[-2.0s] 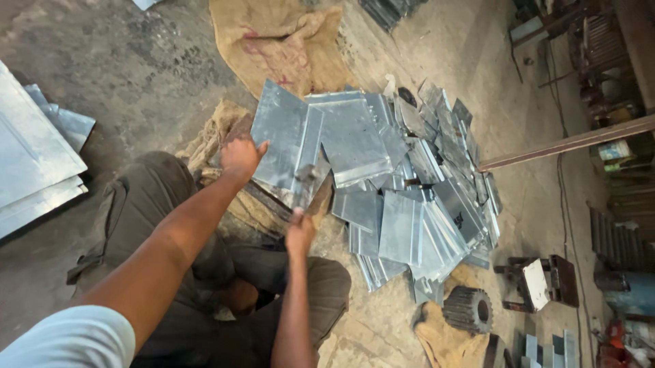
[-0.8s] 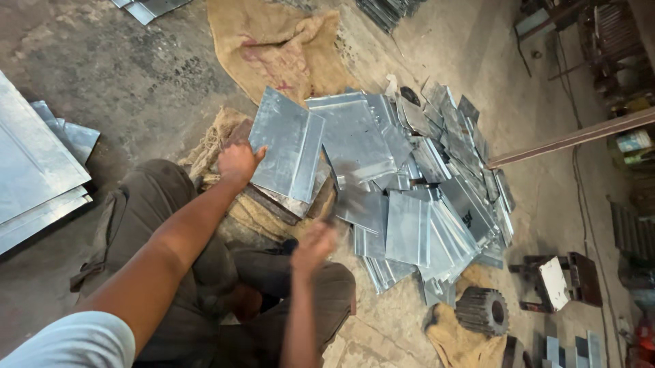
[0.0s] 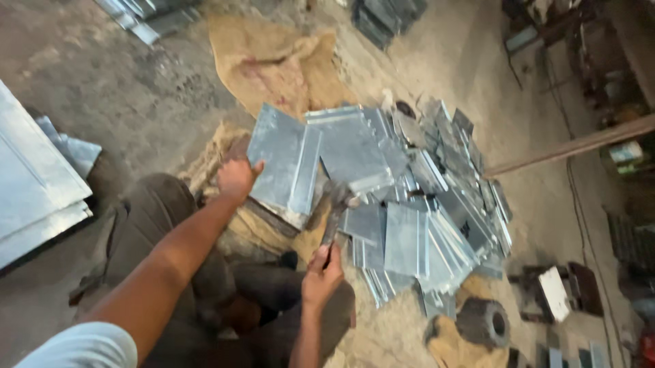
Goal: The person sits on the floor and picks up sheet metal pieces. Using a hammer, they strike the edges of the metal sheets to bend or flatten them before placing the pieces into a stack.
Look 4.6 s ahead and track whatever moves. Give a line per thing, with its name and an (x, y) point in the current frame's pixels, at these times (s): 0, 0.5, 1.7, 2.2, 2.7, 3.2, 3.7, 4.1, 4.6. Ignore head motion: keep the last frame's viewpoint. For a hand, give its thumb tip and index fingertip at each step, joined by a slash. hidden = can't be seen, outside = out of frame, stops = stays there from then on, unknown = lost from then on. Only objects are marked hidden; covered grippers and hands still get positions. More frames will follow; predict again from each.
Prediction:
ball-peen hammer: (333, 221) (309, 219) (298, 231) (299, 227) (352, 206) (328, 205) (355, 237) (354, 253) (333, 223)
galvanized metal sheet with creased edge: (285, 158) (281, 152) (280, 173) (265, 209) (268, 218) (265, 220) (293, 181) (289, 204) (280, 197)
left hand: (265, 164)/(243, 154) (262, 161)/(242, 165) (261, 183)/(238, 183) (248, 213)/(237, 208) (249, 217)/(233, 205) (248, 217)/(229, 209) (266, 184)/(254, 180) (263, 197)/(274, 192) (258, 200)/(242, 193)
right hand: (321, 252)/(316, 253) (299, 249)/(306, 239) (294, 253)/(303, 238) (296, 255)/(304, 239) (332, 233)/(350, 219) (318, 229)/(330, 216) (341, 252)/(355, 244) (347, 256)/(357, 250) (323, 242)/(336, 232)

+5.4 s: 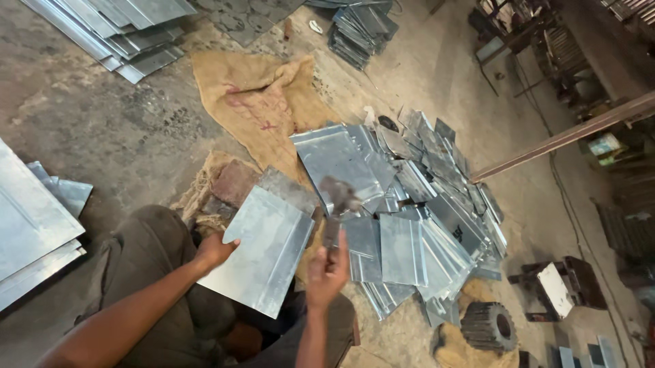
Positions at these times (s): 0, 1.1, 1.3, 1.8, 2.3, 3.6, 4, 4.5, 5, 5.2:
ball-peen hammer: (334, 220) (307, 221) (335, 211) (302, 218) (338, 215) (301, 213) (300, 222) (308, 219) (327, 220) (351, 236)
galvanized metal sheet with creased edge: (259, 249) (255, 241) (255, 238) (253, 240) (254, 238) (248, 238) (249, 240) (256, 230) (270, 182) (271, 172)
left hand: (239, 239)/(229, 231) (242, 240)/(219, 234) (240, 240)/(217, 236) (241, 239)/(219, 234) (240, 238)/(216, 232) (239, 238)/(217, 223) (240, 238)/(214, 228) (243, 229)/(220, 226) (274, 198)/(268, 177) (273, 186)/(268, 167)
right hand: (321, 249)/(343, 233) (298, 233)/(318, 229) (330, 232)/(320, 236) (304, 228)/(315, 223) (316, 227)/(323, 218) (299, 231)/(305, 223) (297, 238)/(303, 233) (304, 241)/(307, 236) (319, 243)/(326, 231) (333, 256)/(339, 242)

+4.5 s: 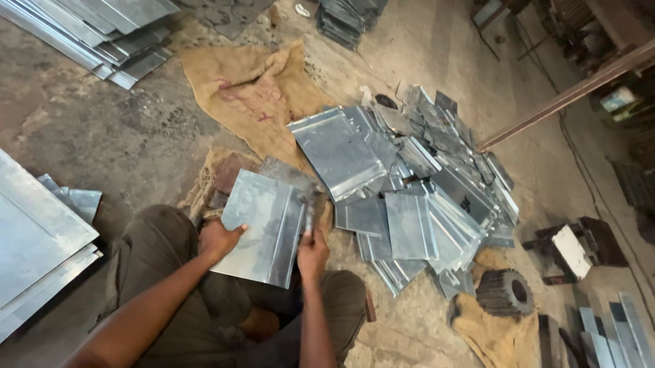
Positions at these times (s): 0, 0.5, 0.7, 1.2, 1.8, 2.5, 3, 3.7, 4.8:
ball-peen hammer: (310, 213) (327, 212) (352, 225) (342, 209) (336, 211) (295, 219) (308, 223) (309, 207) (317, 274)
galvanized metal sheet with creased edge: (260, 228) (269, 179) (269, 169) (268, 164) (269, 163) (267, 162) (268, 167) (269, 172) (264, 186)
left hand: (246, 229)/(224, 227) (274, 195)/(266, 175) (272, 183)/(266, 165) (272, 185)/(269, 167) (271, 182)/(268, 163) (271, 181)/(266, 164) (270, 186)/(265, 169) (270, 188)/(266, 169) (230, 181)/(226, 195)
right hand: (308, 235)/(310, 229) (322, 235)/(328, 223) (336, 246)/(340, 232) (326, 239)/(333, 227) (322, 240)/(331, 227) (294, 238)/(302, 227) (303, 250)/(314, 234) (303, 238)/(312, 224) (323, 258)/(320, 257)

